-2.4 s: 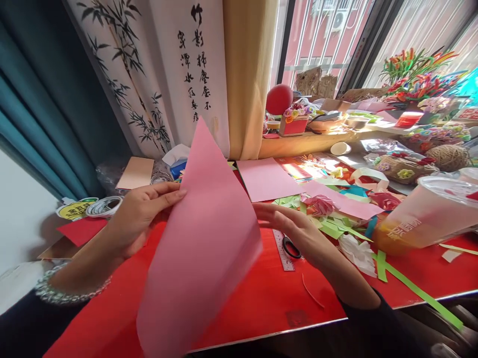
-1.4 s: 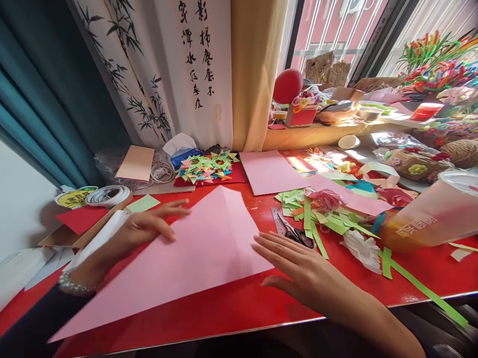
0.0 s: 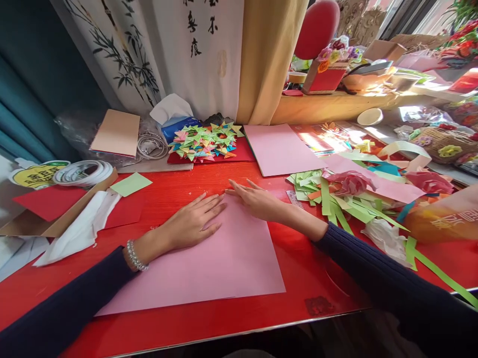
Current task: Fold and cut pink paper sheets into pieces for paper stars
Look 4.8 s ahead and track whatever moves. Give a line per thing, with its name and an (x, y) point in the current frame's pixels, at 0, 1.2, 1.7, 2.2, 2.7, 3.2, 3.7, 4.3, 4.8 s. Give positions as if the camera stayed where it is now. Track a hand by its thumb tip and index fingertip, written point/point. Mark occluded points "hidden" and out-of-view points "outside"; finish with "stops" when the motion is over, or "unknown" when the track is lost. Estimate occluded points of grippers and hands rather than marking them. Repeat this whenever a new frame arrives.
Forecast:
pink paper sheet: (217, 254) (227, 266) (227, 266) (227, 266) (231, 261) (227, 223) (225, 219) (226, 226) (227, 225)
small patterned ruler: (294, 200) (294, 200) (308, 223) (304, 254) (313, 243) (252, 234) (247, 230) stops
black-handled scissors: (320, 232) (320, 232) (327, 249) (358, 246) stops
left hand: (220, 226)/(228, 205) (114, 293)/(136, 260) (280, 218)/(301, 218) (257, 233)/(281, 223) (216, 264)/(224, 223) (237, 260)/(237, 235) (231, 258)/(238, 235) (235, 261)/(247, 255) (237, 259)/(246, 252)
right hand: (240, 199)/(224, 188) (286, 185)/(279, 167) (339, 278)/(323, 251) (322, 297)/(316, 262) (355, 320)/(337, 294) (269, 275)/(254, 252) (264, 263)/(250, 248) stops

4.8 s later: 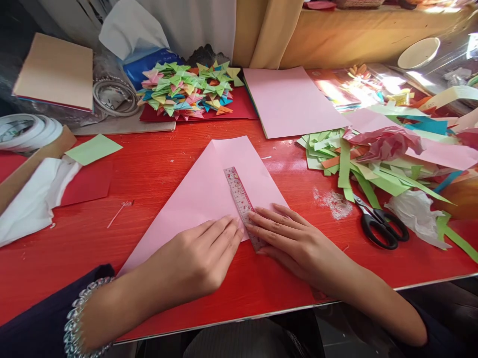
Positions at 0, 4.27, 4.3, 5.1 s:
pink paper sheet: (211, 201) (203, 213) (202, 213) (204, 217)
small patterned ruler: (243, 205) (242, 207) (241, 206) (234, 186)
right hand: (262, 245)/(244, 227) (260, 242)/(247, 216) (259, 241)/(246, 216) (232, 179)/(221, 157)

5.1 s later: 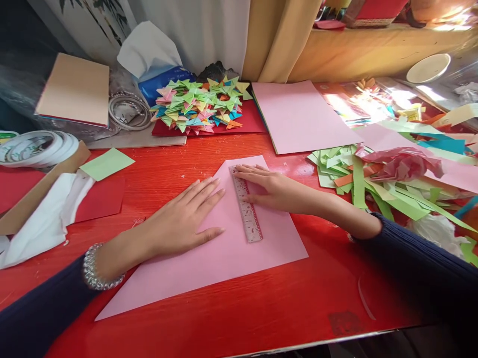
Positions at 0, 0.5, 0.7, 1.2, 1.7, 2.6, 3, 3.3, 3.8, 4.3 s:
pink paper sheet: (223, 247) (219, 235) (220, 234) (228, 222) (224, 222) (225, 223) (225, 223) (227, 221) (224, 229) (231, 227)
small patterned ruler: (246, 204) (243, 195) (243, 195) (241, 196) (244, 207) (244, 206) (243, 206) (244, 206) (243, 205) (263, 188)
left hand: (221, 230)/(223, 191) (231, 199)/(229, 175) (225, 211)/(225, 179) (198, 270)/(224, 242) (183, 256)/(216, 241) (183, 257)/(227, 234) (187, 257)/(231, 233) (181, 259)/(234, 233) (210, 273)/(212, 218) (212, 277)/(211, 234)
right hand: (244, 196)/(232, 173) (234, 188)/(227, 162) (233, 188)/(228, 162) (234, 191)/(228, 164) (238, 202)/(230, 174) (242, 206)/(229, 183) (242, 206)/(229, 184) (243, 205)/(231, 183) (241, 206)/(232, 183) (249, 193)/(250, 174)

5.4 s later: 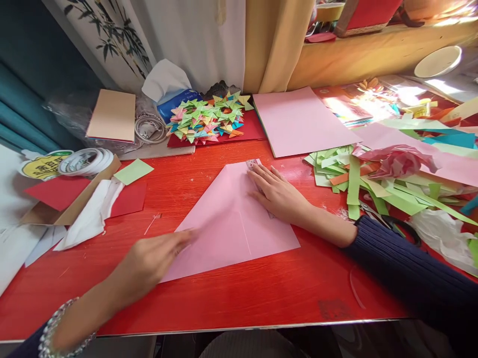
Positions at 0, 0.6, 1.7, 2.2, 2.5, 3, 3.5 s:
pink paper sheet: (228, 224) (238, 214) (293, 219) (357, 130) (327, 147) (400, 129) hidden
small patterned ruler: (258, 179) (267, 169) hidden (273, 186) stops
left hand: (178, 245)/(198, 233) (199, 261)/(212, 232) (292, 228)/(318, 221) (316, 137)/(347, 150) (317, 153)/(318, 148) unknown
right hand: (249, 192)/(247, 171) (259, 182)/(256, 169) unknown

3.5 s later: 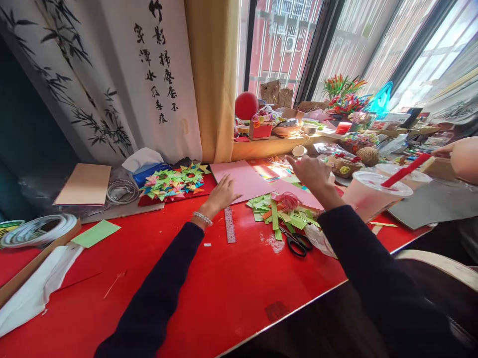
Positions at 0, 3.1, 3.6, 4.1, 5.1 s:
pink paper sheet: (240, 180) (241, 179) (211, 222) (185, 287) (203, 245)
left hand: (242, 193)/(237, 180) (242, 195)/(240, 193) (214, 268)/(229, 249) outside (204, 237)/(208, 235)

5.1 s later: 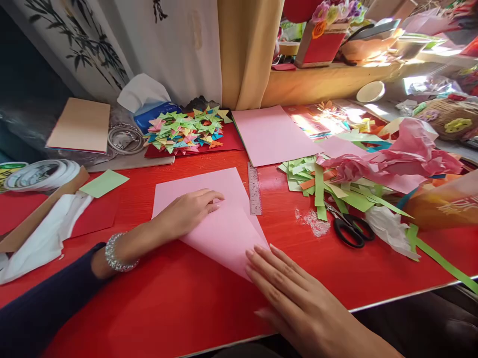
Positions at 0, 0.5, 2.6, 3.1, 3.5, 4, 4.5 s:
pink paper sheet: (217, 217) (216, 222) (204, 229) (205, 233) (206, 234) (202, 230) (201, 234)
left hand: (219, 204)/(223, 200) (204, 209)/(225, 207) (197, 213)/(221, 208) (198, 213)/(221, 207) (198, 211)/(219, 206) (266, 349)/(271, 303) (150, 287)/(163, 251)
right hand: (265, 298)/(245, 269) (263, 275)/(249, 222) unknown

